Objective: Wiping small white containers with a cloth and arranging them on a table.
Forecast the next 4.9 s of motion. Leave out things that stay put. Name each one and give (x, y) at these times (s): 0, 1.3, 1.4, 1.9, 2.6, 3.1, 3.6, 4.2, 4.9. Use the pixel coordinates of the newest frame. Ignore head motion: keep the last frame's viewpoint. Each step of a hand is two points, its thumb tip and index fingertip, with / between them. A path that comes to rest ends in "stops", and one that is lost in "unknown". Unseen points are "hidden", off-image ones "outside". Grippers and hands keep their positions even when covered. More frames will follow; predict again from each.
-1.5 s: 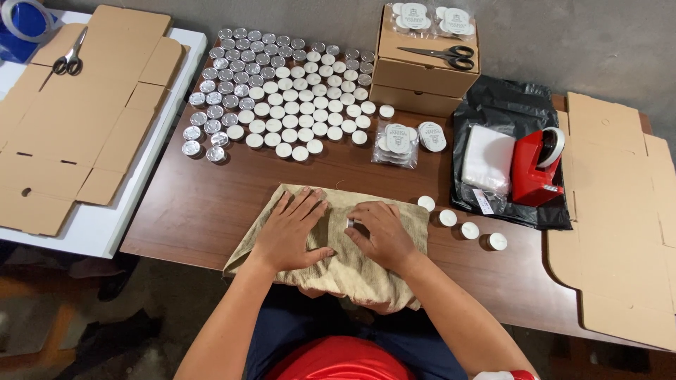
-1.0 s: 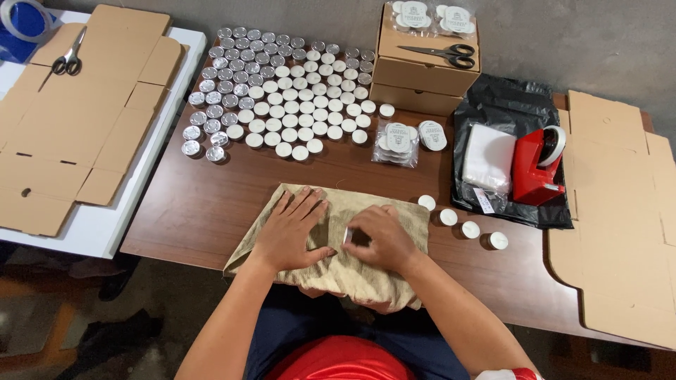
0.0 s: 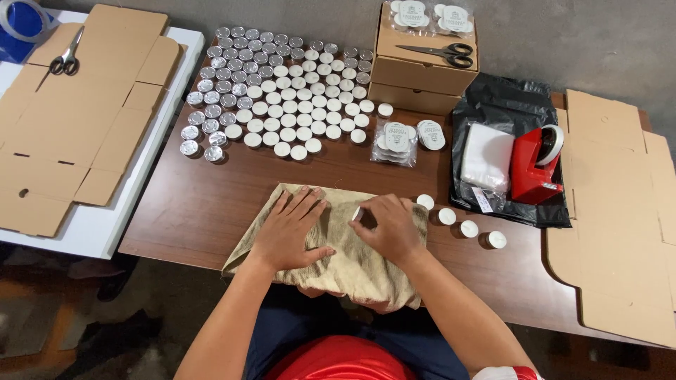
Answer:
white tealight candle in metal cup: (358, 214) (349, 229) (343, 241) (351, 227) (347, 240) (349, 227) (348, 234) (353, 228) (351, 222)
right hand: (352, 224)/(359, 209) (342, 239)/(347, 222) (342, 253)/(344, 233) (348, 241)/(354, 222) (345, 252)/(347, 234) (349, 230)/(348, 220) (345, 245)/(348, 228) (349, 240)/(351, 223) (347, 233)/(353, 214)

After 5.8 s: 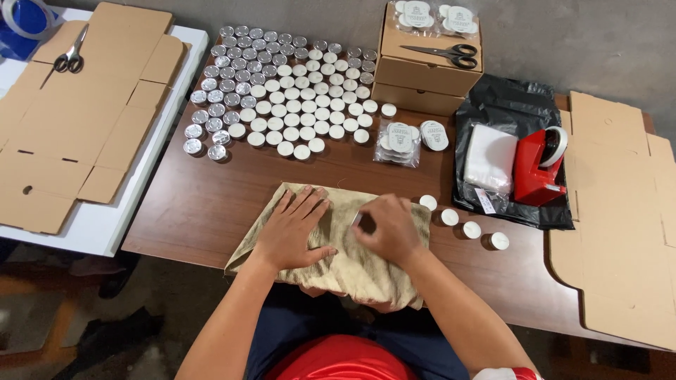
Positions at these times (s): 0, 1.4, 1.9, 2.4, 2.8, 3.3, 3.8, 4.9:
white tealight candle in metal cup: (358, 218) (525, 250) stops
white tealight candle in metal cup: (361, 136) (361, 136) (361, 136) (357, 149) (363, 220) (359, 233) (361, 225) (370, 212)
right hand: (354, 230)/(358, 213) (515, 261)/(540, 245) (366, 170)/(366, 146) (356, 156)/(364, 150) (359, 230)/(357, 210) (354, 242)/(350, 224) (354, 234)/(355, 218) (363, 219)/(366, 204)

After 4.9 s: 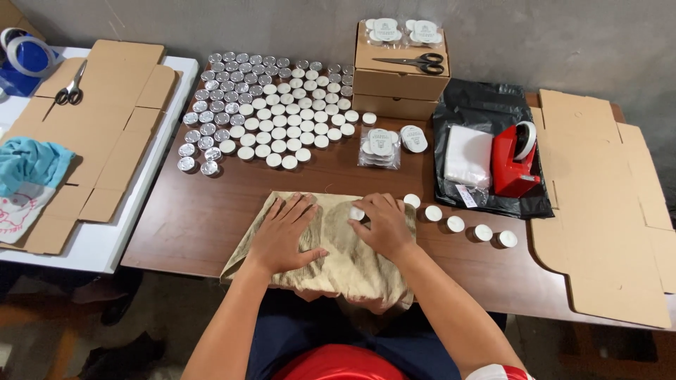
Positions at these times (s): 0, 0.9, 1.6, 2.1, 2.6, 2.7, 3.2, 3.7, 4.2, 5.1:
white tealight candle in metal cup: (357, 213) (351, 224) (351, 226) (344, 232) (342, 238) (344, 229) (349, 220) (349, 220) (347, 220) (346, 228)
right hand: (351, 220)/(354, 207) (345, 236)/(345, 218) (347, 239)/(344, 220) (343, 244)/(338, 222) (339, 248)/(339, 230) (340, 240)/(340, 225) (347, 230)/(347, 212) (346, 230)/(349, 211) (348, 221)/(344, 214) (342, 238)/(342, 224)

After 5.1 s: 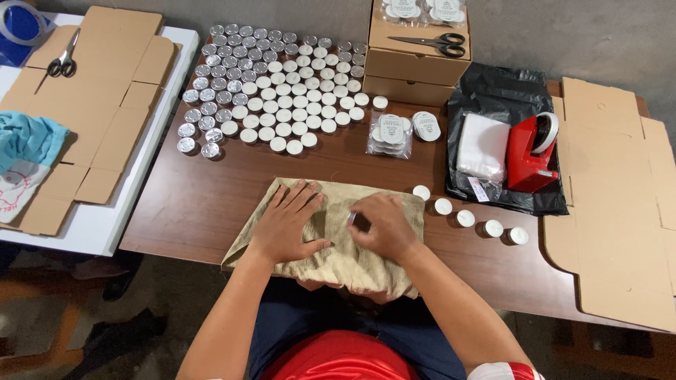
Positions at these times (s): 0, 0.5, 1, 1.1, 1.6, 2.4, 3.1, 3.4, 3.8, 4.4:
right hand: (347, 229)/(347, 213) (354, 215)/(360, 201) (351, 219)/(354, 204) (351, 216)/(356, 202) (349, 224)/(349, 205) (349, 225)/(353, 207) (346, 231)/(350, 214) (349, 219)/(355, 204) (351, 220)/(358, 204) (347, 227)/(348, 209)

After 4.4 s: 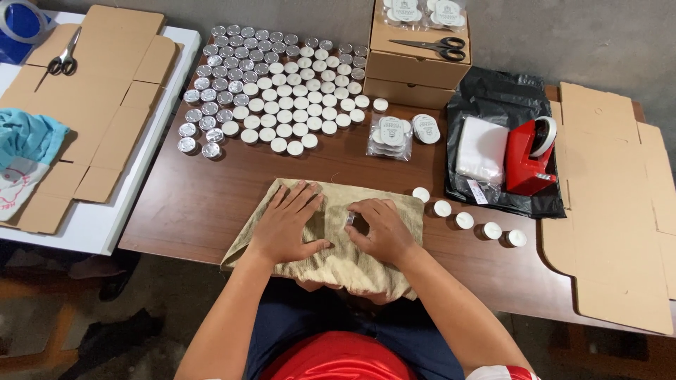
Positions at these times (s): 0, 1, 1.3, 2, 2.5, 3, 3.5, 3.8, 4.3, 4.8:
white tealight candle in metal cup: (351, 218) (355, 211) (346, 223) (348, 221) (348, 226) (347, 223) (347, 217) (344, 237) (347, 223) (347, 215)
right hand: (347, 228)/(348, 210) (354, 220)/(358, 204) (344, 232)/(349, 215) (347, 232)/(349, 215) (344, 237)/(348, 220) (346, 235)/(348, 214) (345, 230)/(349, 211) (343, 245)/(343, 231) (345, 236)/(346, 216) (345, 229)/(349, 209)

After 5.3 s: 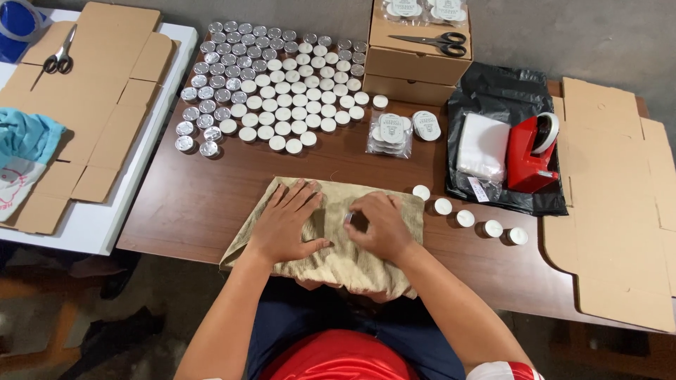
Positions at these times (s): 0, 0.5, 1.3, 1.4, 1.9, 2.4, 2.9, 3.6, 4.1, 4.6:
right hand: (346, 228)/(349, 212) (349, 219)/(350, 207) (347, 217)/(353, 203) (348, 214)/(351, 204) (342, 239)/(341, 224) (349, 222)/(353, 206) (352, 219)/(355, 202) (350, 219)/(352, 202) (348, 226)/(350, 207) (349, 217)/(349, 218)

